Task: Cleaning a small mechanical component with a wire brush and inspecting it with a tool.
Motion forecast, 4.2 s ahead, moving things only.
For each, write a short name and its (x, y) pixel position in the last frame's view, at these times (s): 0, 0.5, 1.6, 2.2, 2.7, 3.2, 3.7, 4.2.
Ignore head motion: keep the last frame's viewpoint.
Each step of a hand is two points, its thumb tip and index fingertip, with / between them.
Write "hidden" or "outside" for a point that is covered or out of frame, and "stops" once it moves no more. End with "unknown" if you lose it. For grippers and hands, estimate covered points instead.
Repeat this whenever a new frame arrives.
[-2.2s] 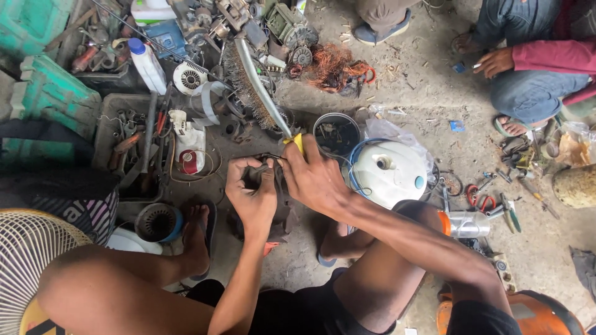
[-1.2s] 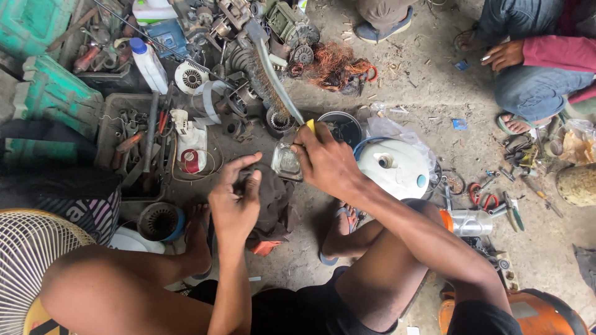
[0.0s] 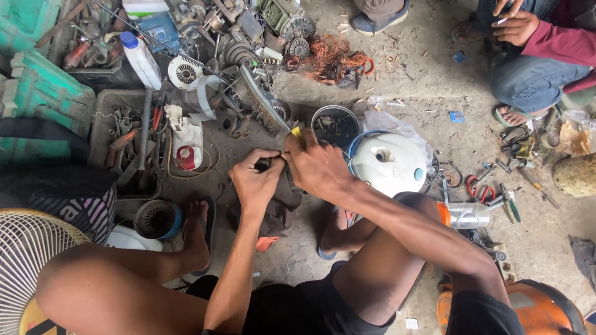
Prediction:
wire brush with yellow handle: (270, 112) (284, 100) (277, 111) (273, 111) (265, 117) (277, 96) (286, 92) (261, 105)
small square metal cover plate: (281, 162) (289, 163) (289, 171) (284, 167) (280, 170) (286, 165) (295, 165) (279, 173)
left hand: (277, 158)/(280, 151) (269, 182)/(264, 164) (281, 154)/(276, 154) (280, 158)/(282, 162) (266, 162)/(280, 166) (277, 184)/(267, 156) (263, 171)/(264, 161) (270, 174)/(263, 165)
right hand: (291, 154)/(292, 147) (297, 142)/(299, 142) (295, 153)/(296, 152) (294, 154)/(293, 147) (287, 159)/(286, 152) (292, 147)/(295, 145) (302, 148)/(305, 145) (284, 155)/(283, 151)

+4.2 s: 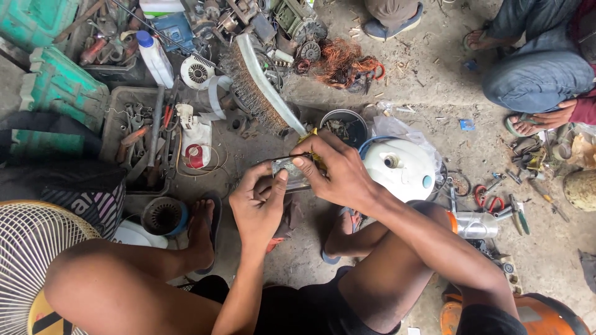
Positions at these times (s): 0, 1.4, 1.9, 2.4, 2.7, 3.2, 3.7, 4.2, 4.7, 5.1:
wire brush with yellow handle: (277, 105) (285, 121) (283, 123) (279, 134) (292, 122) (289, 121) (308, 115) (322, 107) (307, 158) (298, 188)
small square metal cover plate: (292, 173) (293, 159) (289, 163) (294, 167) (298, 159) (299, 161) (296, 170) (291, 163) (264, 154) (270, 168)
left hand: (282, 174)/(275, 165) (279, 167)/(271, 150) (283, 164)/(283, 160) (272, 160)/(282, 145) (284, 174)/(274, 146) (282, 170)/(276, 150) (288, 173)/(283, 170) (281, 164)/(281, 164) (259, 157)/(257, 154) (263, 171)/(255, 173)
right hand: (297, 155)/(296, 151) (295, 169)/(305, 145) (300, 154)/(301, 154) (303, 163)/(312, 174) (311, 147)/(309, 156) (311, 142)/(308, 157) (324, 137)/(314, 135) (338, 132)/(339, 118) (318, 192)/(326, 156) (313, 227)/(307, 197)

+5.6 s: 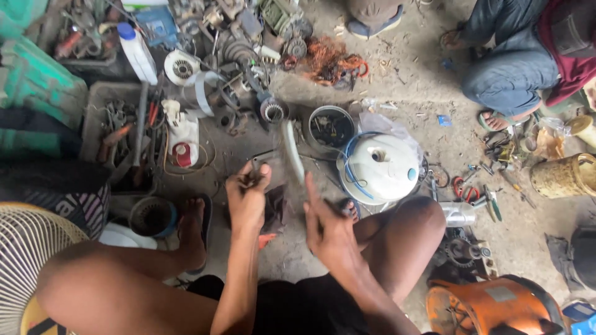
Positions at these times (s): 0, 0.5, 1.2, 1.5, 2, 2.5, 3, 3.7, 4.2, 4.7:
wire brush with yellow handle: (299, 171) (299, 181) (305, 159) (307, 164) (293, 191) (306, 163) (298, 188) (309, 165) (298, 196) (310, 166)
small square metal cover plate: (267, 169) (268, 177) (275, 174) (279, 180) (265, 175) (276, 176) (270, 181) (280, 180) (268, 179) (280, 181)
left hand: (265, 175)/(256, 164) (269, 176)/(263, 187) (278, 172)/(277, 173) (278, 176)/(279, 177) (262, 173)/(262, 182) (275, 176)/(276, 173) (267, 179)/(267, 177) (278, 174)/(274, 167) (266, 177)/(267, 181) (280, 179)/(275, 184)
right hand: (311, 210)/(310, 176) (306, 222)/(309, 191) (310, 196)/(314, 165) (312, 201)/(315, 171) (301, 230)/(301, 194) (311, 202)/(313, 169) (302, 225)/(307, 192) (313, 201)/(316, 170) (301, 236)/(305, 199) (312, 204)/(318, 171)

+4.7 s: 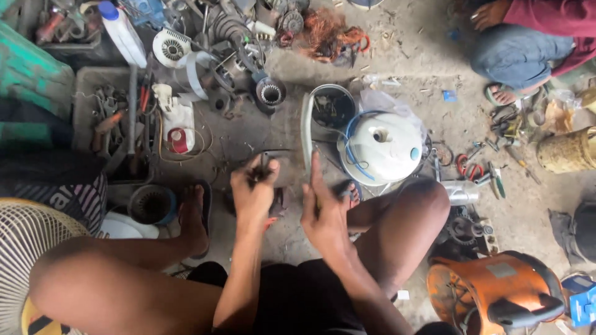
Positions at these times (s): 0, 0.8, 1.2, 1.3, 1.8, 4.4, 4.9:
wire brush with yellow handle: (307, 152) (295, 186) (309, 151) (309, 147) (317, 167) hidden hidden
small square metal cover plate: (277, 167) (265, 166) (282, 172) (279, 168) (282, 179) hidden hidden
left hand: (276, 166)/(272, 171) (268, 161)/(262, 155) (279, 169)/(277, 160) (276, 165)/(273, 156) (277, 173)/(278, 167) unknown
right hand: (310, 192)/(315, 157) (302, 215)/(306, 181) (312, 190)/(319, 157) (309, 194)/(317, 160) (319, 204)/(324, 169) (371, 202)/(370, 178) (326, 208)/(327, 197)

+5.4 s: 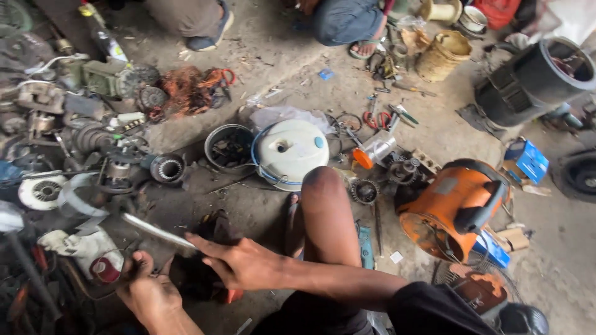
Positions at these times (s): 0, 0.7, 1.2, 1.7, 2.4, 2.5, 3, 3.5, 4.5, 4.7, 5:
wire brush with yellow handle: (179, 242) (183, 233) (182, 232) (181, 230) (145, 263) (150, 260) (142, 254) (143, 259) (143, 273) (143, 260) (148, 252)
small square metal cover plate: hidden hidden hidden hidden (130, 263) (151, 262) (149, 259) (151, 262) (134, 273) (138, 266) (139, 261)
right hand: (214, 264)/(190, 233) (216, 258)/(194, 230) (235, 240)/(218, 228) (214, 256)/(191, 229) (177, 281)/(156, 258) (176, 279)/(160, 254) (171, 280)/(150, 253) (172, 280)/(151, 252) (169, 291)/(150, 262) (170, 288)/(152, 258) (173, 282)/(158, 255)

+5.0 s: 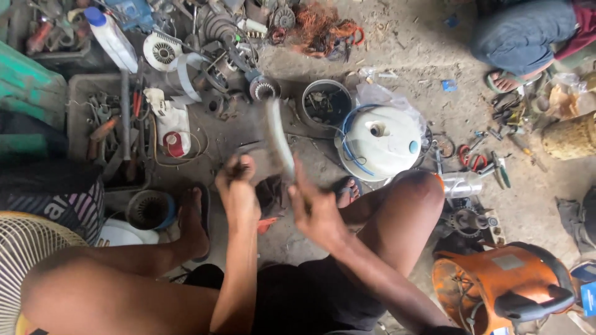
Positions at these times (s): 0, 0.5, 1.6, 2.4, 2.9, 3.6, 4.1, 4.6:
wire brush with yellow handle: (286, 156) (278, 164) (291, 143) (274, 165) (286, 144) (291, 136) (280, 170) (291, 137)
small square metal cover plate: (254, 160) (247, 163) (271, 167) (242, 157) (263, 162) (269, 162) (252, 164) (268, 162)
left hand: (246, 157)/(242, 155) (243, 159)/(238, 157) (257, 157)/(253, 156) (242, 154)/(230, 158) (251, 154)/(243, 157) (262, 155)/(248, 156) (250, 159)/(245, 159) (258, 154)/(251, 155)
right hand: (291, 193)/(292, 164) (287, 193)/(286, 164) (295, 184)/(293, 152) (288, 194)/(284, 163) (294, 184)/(294, 154) (295, 180)/(295, 149) (288, 197)/(287, 167) (295, 181)/(296, 151)

